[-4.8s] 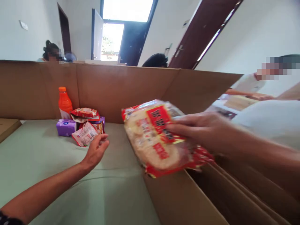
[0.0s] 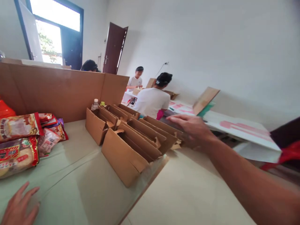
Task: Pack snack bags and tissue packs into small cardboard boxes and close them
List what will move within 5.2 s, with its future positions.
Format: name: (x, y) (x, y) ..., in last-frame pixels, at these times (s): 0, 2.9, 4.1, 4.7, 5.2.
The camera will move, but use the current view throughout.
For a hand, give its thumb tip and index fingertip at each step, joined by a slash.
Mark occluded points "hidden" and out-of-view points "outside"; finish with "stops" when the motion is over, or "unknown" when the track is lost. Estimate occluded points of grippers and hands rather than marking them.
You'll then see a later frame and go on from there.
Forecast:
red walnut snack bag: (20, 127) (20, 127) outside (10, 201) (4, 213)
small cardboard box with clear tape: (164, 130) (43, 197) outside (16, 217) (13, 212)
left hand: (34, 199)/(35, 190) outside outside outside outside
right hand: (166, 118)/(165, 119) (70, 195)/(69, 188) (9, 135)/(19, 135) (40, 179)/(43, 185) (28, 204)/(34, 202)

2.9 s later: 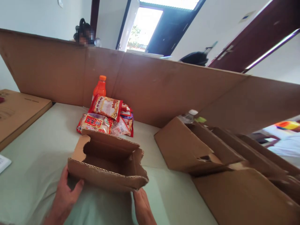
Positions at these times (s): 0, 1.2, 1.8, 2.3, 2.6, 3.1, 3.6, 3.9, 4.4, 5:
red walnut snack bag: (106, 107) (133, 97) (108, 153) (95, 155) (95, 155) (99, 153) (116, 156) (116, 156) (116, 156) hidden
small cardboard box with clear tape: (108, 162) (106, 157) (114, 170) (112, 164) (112, 161) (114, 162) (121, 161) (116, 158) (116, 158) (113, 161)
left hand: (80, 178)/(74, 164) (81, 174)/(63, 153) (80, 163)/(93, 161) (82, 165)/(96, 162) (80, 164)/(94, 162) (84, 161)/(96, 159) (90, 161)/(100, 155) (91, 163)/(87, 144) (91, 152)/(89, 139) (93, 157)/(100, 146)
right hand: (134, 183)/(127, 173) (145, 106)/(149, 109) (126, 153)/(126, 160) (107, 161)/(108, 163) (105, 162)/(107, 161) (108, 156)/(107, 157) (123, 146)/(121, 147) (151, 183)/(145, 160) (139, 161)/(157, 138) (131, 181)/(129, 153)

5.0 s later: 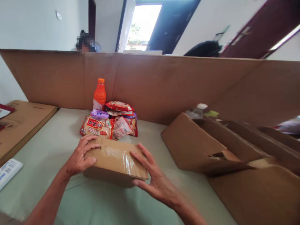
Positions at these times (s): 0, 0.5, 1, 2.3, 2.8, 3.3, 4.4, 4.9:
small cardboard box with clear tape: (115, 161) (80, 184) (27, 121) hidden (37, 102) stops
small brown cardboard box: (199, 147) (199, 147) (199, 147) (199, 147) (190, 143) (128, 177) (124, 179) (109, 179)
left hand: (95, 158)/(101, 148) (52, 223)/(56, 186) (18, 135)/(7, 125) unknown
right hand: (134, 182)/(131, 153) (103, 188)/(96, 161) (46, 116)/(40, 105) (111, 141)/(109, 125) (206, 148)/(205, 152) outside (174, 222)/(162, 196) (127, 134)/(126, 139)

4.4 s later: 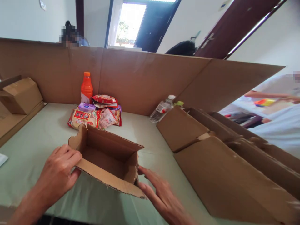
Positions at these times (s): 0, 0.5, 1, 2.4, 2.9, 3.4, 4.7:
clear and red rice cracker bag: (84, 118) (84, 118) (85, 120) (74, 153) (83, 144) (83, 144) hidden
small brown cardboard box: (108, 161) (84, 154) hidden (76, 150) (82, 149) (85, 147) (81, 150)
left hand: (72, 164)/(81, 163) (51, 177)/(63, 168) unknown
right hand: (140, 182)/(135, 168) (108, 121)/(108, 126) (84, 110)/(87, 112) (88, 156)/(72, 153) (127, 138)/(124, 135) (117, 144)/(106, 141) (106, 164)/(101, 143)

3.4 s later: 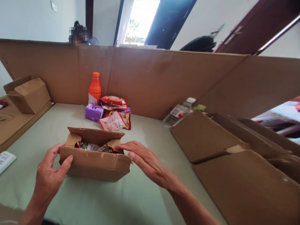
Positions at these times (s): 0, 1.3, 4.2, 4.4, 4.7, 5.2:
small brown cardboard box: (95, 157) (95, 159) hidden (24, 110) stops
brown cardboard box with torn flaps: (248, 187) (248, 187) (289, 203) (210, 186) (120, 167) (118, 165)
left hand: (69, 156)/(64, 145) (76, 173)/(79, 152) (106, 186)/(110, 172) (102, 178)/(103, 157) (91, 195)/(95, 164) (88, 176)/(98, 175)
right hand: (130, 154)/(117, 148) (116, 173)/(109, 149) (268, 185)/(266, 189) unknown

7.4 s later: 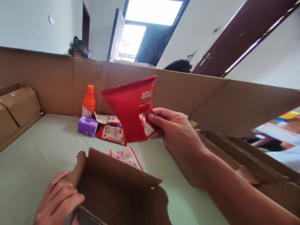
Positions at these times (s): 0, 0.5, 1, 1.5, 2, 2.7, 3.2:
brown cardboard box with torn flaps: (120, 191) (123, 204) (119, 197) (123, 199) (115, 205) (118, 205) (122, 212)
red snack bag: (132, 110) (108, 191) (108, 203) (108, 203) (108, 203) (108, 203) hidden
small pink and white snack packet: (127, 157) (127, 157) (127, 157) (128, 156) (108, 187) (111, 195) (111, 195)
left hand: (69, 200)/(83, 198) (72, 206)/(83, 204) (72, 201)/(84, 201) (74, 204)/(86, 201) (72, 209)/(83, 208) (72, 205)/(75, 206) (78, 216)/(76, 202)
right hand: (144, 114)/(141, 115) (123, 183)/(120, 187) (137, 148)/(131, 144) (130, 159)/(132, 160) (120, 192)/(119, 198) outside/(160, 217) outside/(172, 219)

